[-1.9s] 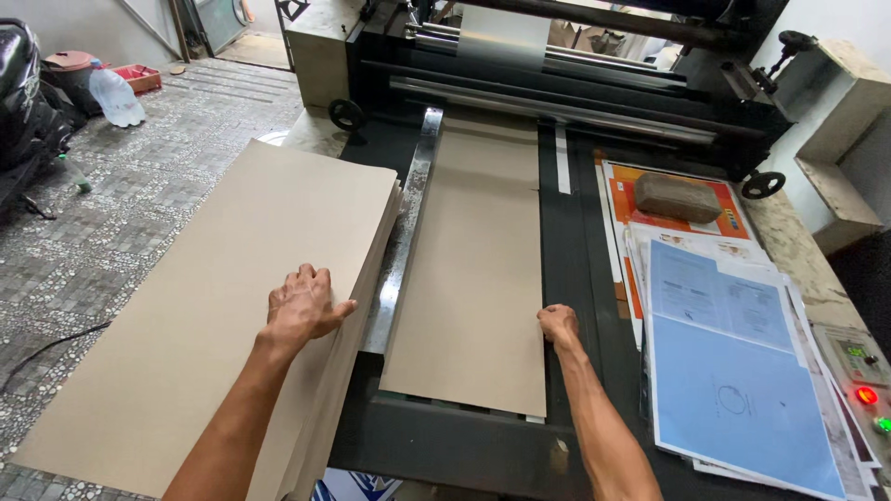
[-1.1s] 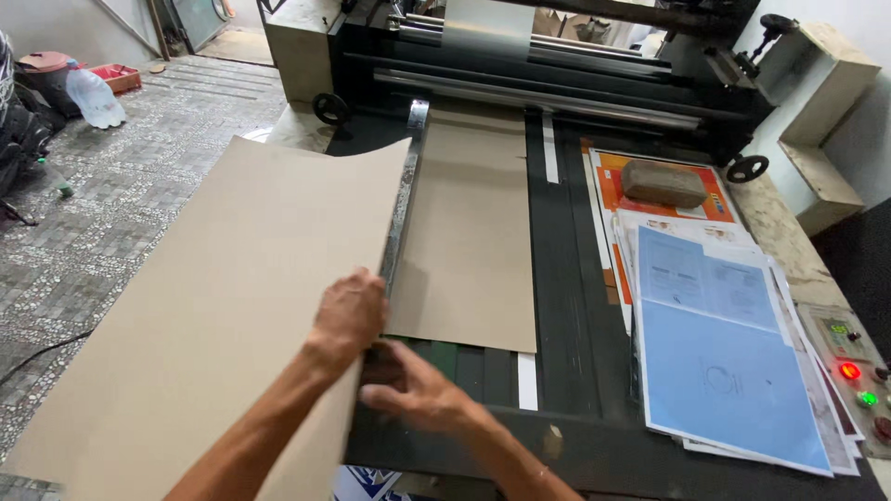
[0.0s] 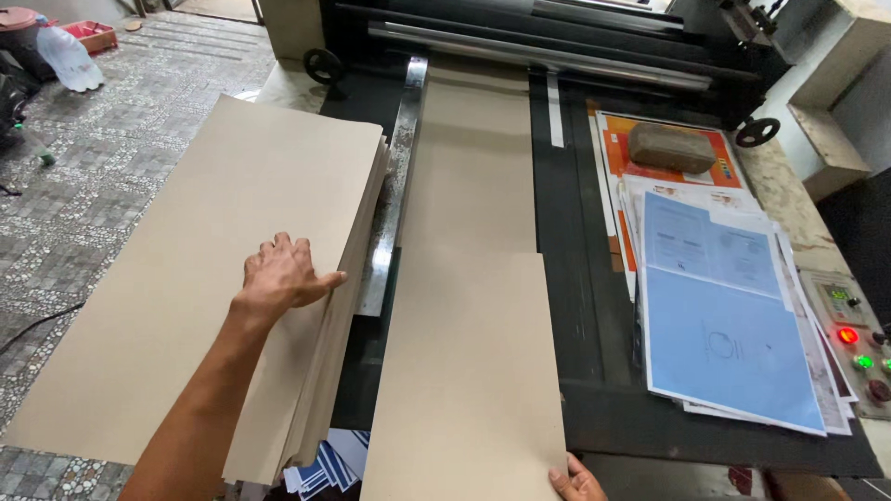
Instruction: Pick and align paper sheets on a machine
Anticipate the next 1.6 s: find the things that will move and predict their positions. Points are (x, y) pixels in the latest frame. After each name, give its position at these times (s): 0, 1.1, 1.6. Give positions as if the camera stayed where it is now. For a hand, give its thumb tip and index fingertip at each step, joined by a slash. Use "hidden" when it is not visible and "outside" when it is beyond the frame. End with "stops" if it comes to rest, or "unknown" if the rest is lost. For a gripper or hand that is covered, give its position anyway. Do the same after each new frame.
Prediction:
brown paper sheet: (471, 390) (461, 339) (462, 314)
right hand: (551, 467)/(543, 452) (536, 397)/(526, 390) (529, 363)/(536, 354)

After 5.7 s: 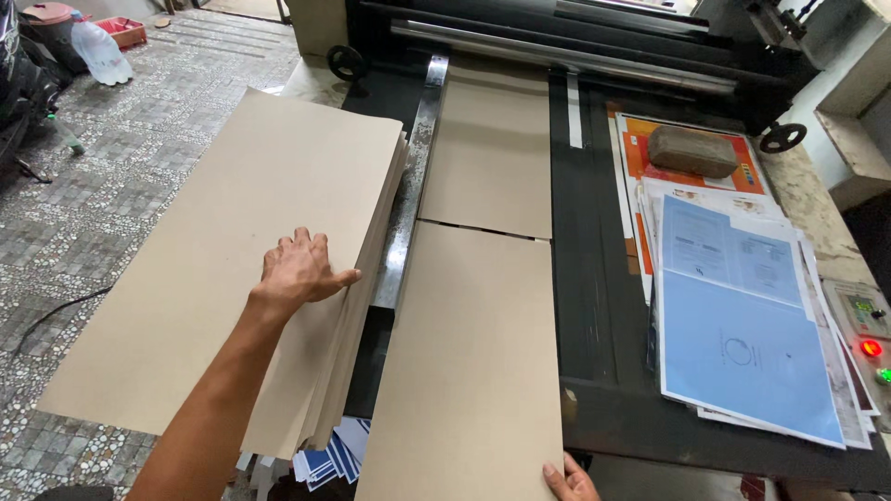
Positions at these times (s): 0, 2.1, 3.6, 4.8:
brown paper sheet: (473, 362) (481, 130) stops
brown paper sheet: (251, 237) (243, 257) (239, 255) (474, 368)
left hand: (360, 271)/(319, 250) (13, 378)/(31, 385) (323, 389)/(270, 378) (343, 334)/(303, 308)
right hand: (549, 462)/(543, 445) (426, 295)/(430, 274) (372, 341)/(374, 326) (560, 483)/(552, 469)

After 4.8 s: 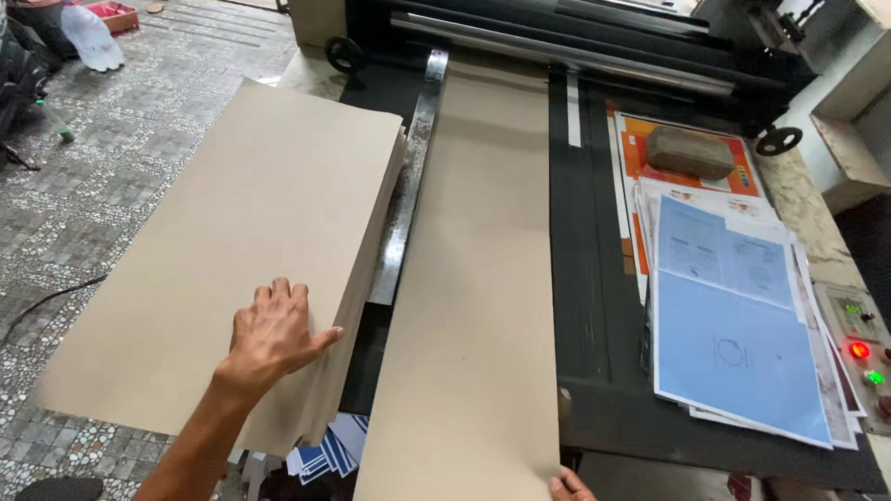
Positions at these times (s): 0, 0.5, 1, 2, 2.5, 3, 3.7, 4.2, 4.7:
brown paper sheet: (471, 365) (466, 349) (471, 324) (476, 280) (516, 148) stops
brown paper sheet: (248, 234) (248, 234) (248, 234) (248, 234) (247, 246) (359, 324) (493, 364) (479, 378) (469, 383)
left hand: (341, 329)/(301, 303) (339, 328)/(299, 301) (338, 328)/(297, 304) (337, 328)/(304, 315) (317, 318)/(310, 332) (423, 352)/(419, 347) (350, 308)/(301, 272) (345, 299)/(300, 273) (347, 299)/(301, 271)
right hand: (553, 479)/(545, 465) (549, 471)/(540, 459) (550, 429)/(537, 422) (552, 349)/(550, 341) (510, 335)/(512, 322) (465, 363)/(449, 348) (574, 471)/(567, 455) (562, 487)/(555, 474) (553, 494)/(548, 477)

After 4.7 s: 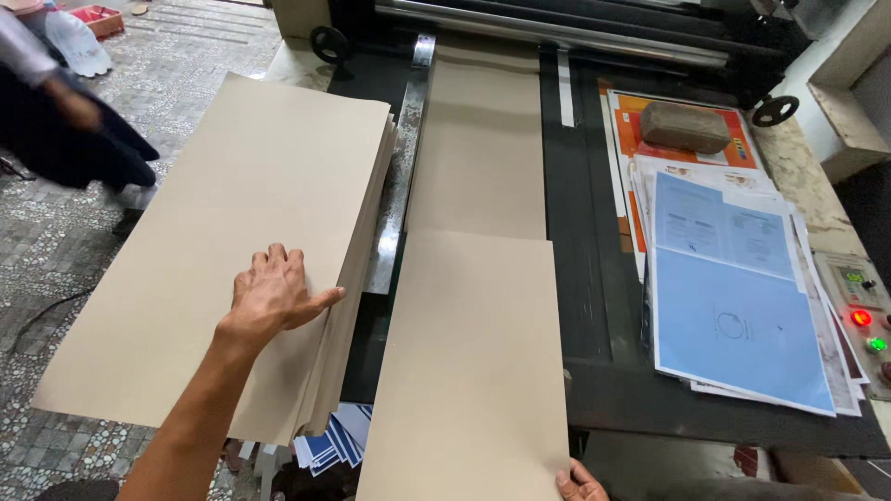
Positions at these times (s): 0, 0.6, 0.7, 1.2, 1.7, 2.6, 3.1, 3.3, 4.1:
brown paper sheet: (471, 369) (466, 351) (467, 343) (468, 323) (472, 296) (472, 251) (474, 230) (474, 223) (493, 124)
brown paper sheet: (239, 227) (239, 227) (239, 227) (239, 227) (239, 227) (239, 227) (239, 227) (239, 227) (358, 301)
left hand: (343, 290)/(297, 264) (343, 290)/(297, 265) (344, 290)/(298, 266) (343, 290)/(296, 266) (343, 291)/(296, 268) (341, 292)/(295, 277) (340, 291)/(295, 276) (339, 290)/(295, 275) (411, 298)/(399, 297)
right hand: (559, 473)/(553, 457) (554, 436)/(543, 423) (552, 426)/(541, 415) (545, 387)/(540, 378) (543, 350)/(554, 339) (545, 296)/(547, 287) (548, 271)/(549, 265) (548, 263)/(549, 256) (434, 354)/(430, 330)

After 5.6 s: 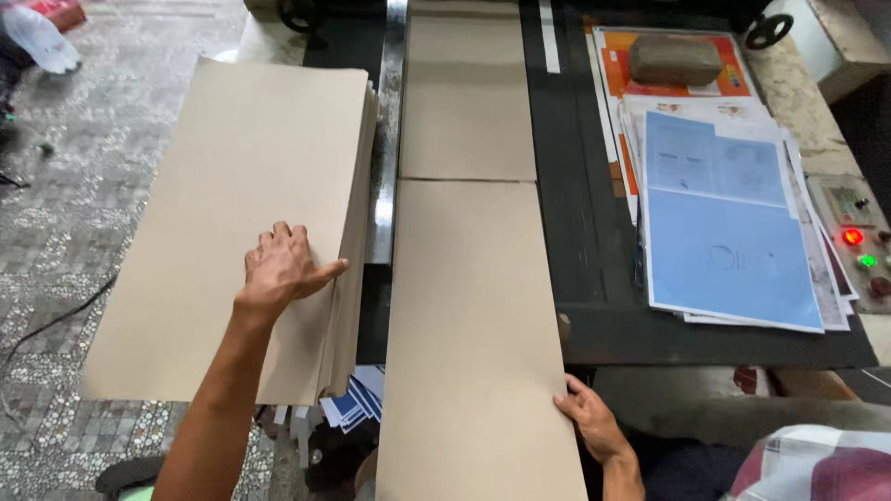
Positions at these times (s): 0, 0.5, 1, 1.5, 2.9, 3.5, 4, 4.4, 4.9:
brown paper sheet: (473, 327) (475, 290) (475, 262) (463, 241) (419, 112) stops
brown paper sheet: (244, 206) (244, 206) (244, 206) (244, 206) (220, 260) (478, 240) (528, 312) (519, 319) (510, 324)
left hand: (350, 260)/(300, 236) (350, 261)/(305, 239) (349, 263)/(304, 248) (343, 263)/(304, 252) (351, 259)/(345, 277) (400, 295)/(405, 292) (403, 275)/(372, 269) stops
right hand: (559, 390)/(552, 372) (551, 355)/(542, 344) (544, 321)/(557, 303) (546, 281)/(551, 270) (469, 253)/(467, 242) (567, 273)/(569, 260) (603, 335)/(597, 323) (599, 344)/(593, 332) (591, 349)/(583, 339)

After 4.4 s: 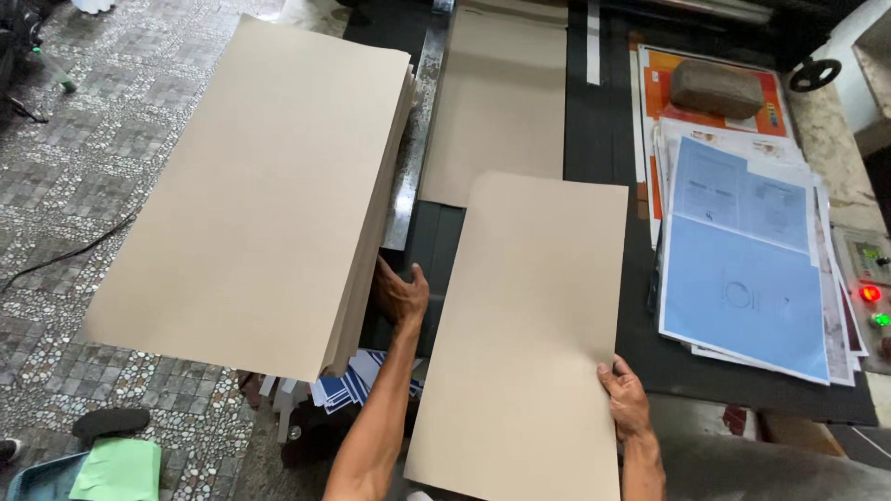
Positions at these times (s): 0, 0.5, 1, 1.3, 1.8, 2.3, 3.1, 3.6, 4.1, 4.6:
brown paper sheet: (529, 327) (518, 333) (508, 326) (510, 322) (505, 297) (494, 239) (496, 194) (489, 169) (492, 150) (492, 115)
left hand: (413, 262)/(375, 254) (417, 265)/(376, 256) (408, 269)/(375, 255) (422, 263)/(381, 255) (410, 263)/(378, 253) (405, 268)/(380, 253) (402, 275)/(382, 256) (397, 272)/(376, 250) (393, 275)/(375, 250) (389, 281)/(374, 255)
right hand: (599, 364)/(594, 351) (591, 368)/(584, 356) (580, 359)/(571, 350) (579, 354)/(572, 343) (567, 318)/(566, 306) (554, 263)/(552, 258) (552, 208)/(566, 203) (552, 191)/(558, 183) (555, 175)/(559, 174) (502, 161)/(501, 152)

